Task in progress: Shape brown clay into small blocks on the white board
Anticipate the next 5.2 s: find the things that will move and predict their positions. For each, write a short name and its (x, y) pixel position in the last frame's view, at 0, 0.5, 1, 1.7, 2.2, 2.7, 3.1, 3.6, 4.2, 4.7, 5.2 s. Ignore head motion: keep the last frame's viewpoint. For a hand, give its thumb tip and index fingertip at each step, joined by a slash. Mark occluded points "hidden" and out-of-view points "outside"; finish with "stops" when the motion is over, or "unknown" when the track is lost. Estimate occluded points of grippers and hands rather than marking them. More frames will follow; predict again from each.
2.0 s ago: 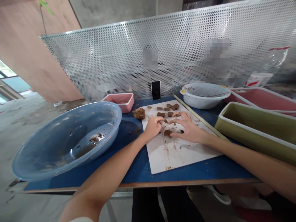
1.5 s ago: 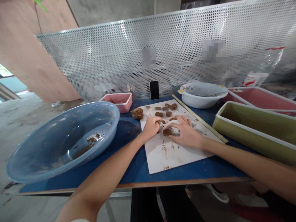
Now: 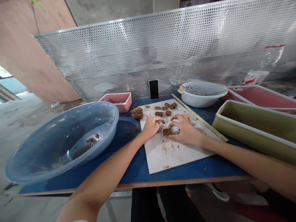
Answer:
right hand: (168, 136)/(169, 130) (169, 136)/(168, 130) (167, 133)/(167, 132) (170, 135)/(167, 132) (169, 133)/(167, 133) (168, 134)/(167, 133) (168, 133)/(166, 133) (168, 134)/(165, 130) (171, 135)/(167, 130) (174, 135)/(167, 132) (174, 134)/(168, 132)

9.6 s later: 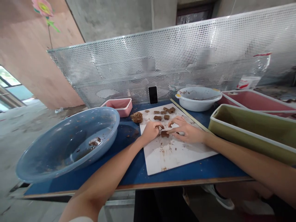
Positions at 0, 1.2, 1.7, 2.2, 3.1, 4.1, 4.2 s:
left hand: (155, 129)/(164, 130) (156, 129)/(164, 130) (156, 128)/(164, 129) (167, 128)/(168, 124) (170, 134)/(168, 130) (166, 127)/(168, 124) (163, 126)/(166, 122)
right hand: (172, 135)/(167, 136) (168, 138)/(165, 131) (169, 135)/(165, 133) (172, 132)/(170, 135) (172, 136)/(171, 140) (174, 133)/(172, 137) (174, 131)/(171, 136)

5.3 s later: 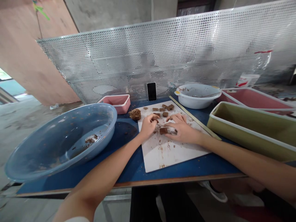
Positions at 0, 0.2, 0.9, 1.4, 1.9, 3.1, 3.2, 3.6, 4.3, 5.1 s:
right hand: (165, 134)/(164, 129) (165, 134)/(163, 130) (165, 132)/(163, 131) (167, 133)/(163, 130) (167, 133)/(165, 132) (169, 133)/(164, 134) (170, 133)/(165, 134) (170, 134)/(164, 134) (169, 130)/(165, 130) (170, 130)/(170, 133)

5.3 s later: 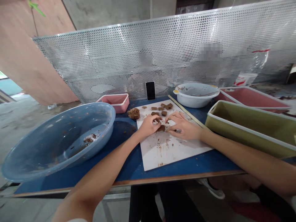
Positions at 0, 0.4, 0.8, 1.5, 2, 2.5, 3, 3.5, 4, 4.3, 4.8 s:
left hand: (159, 123)/(162, 121) (162, 126)/(163, 124) (163, 127)/(164, 125) (155, 118)/(159, 118) (152, 121)/(158, 119) (154, 124)/(161, 122) (159, 124)/(162, 122) (156, 123)/(162, 122) (157, 122)/(162, 121) (157, 122)/(162, 122) (152, 118)/(157, 116)
right hand: (168, 132)/(168, 134) (168, 132)/(168, 135) (168, 133)/(167, 135) (169, 131)/(164, 131) (168, 132)/(161, 129) (167, 139)/(162, 136) (167, 141)/(164, 133) (166, 143)/(164, 134) (166, 142)/(165, 133) (166, 143)/(165, 134) (166, 134)/(162, 129)

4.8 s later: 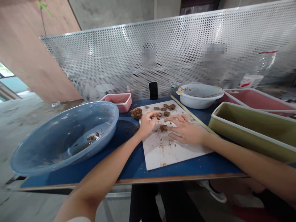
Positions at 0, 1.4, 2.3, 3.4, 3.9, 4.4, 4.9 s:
left hand: (155, 118)/(160, 116) (154, 121)/(160, 118) (156, 123)/(162, 120) (158, 124)/(163, 123) (153, 124)/(162, 121) stops
right hand: (169, 134)/(165, 129) (170, 129)/(167, 129) (171, 128)/(169, 128) (172, 129)/(169, 129) (171, 129)/(166, 127) (168, 132)/(162, 130) (168, 131)/(162, 127)

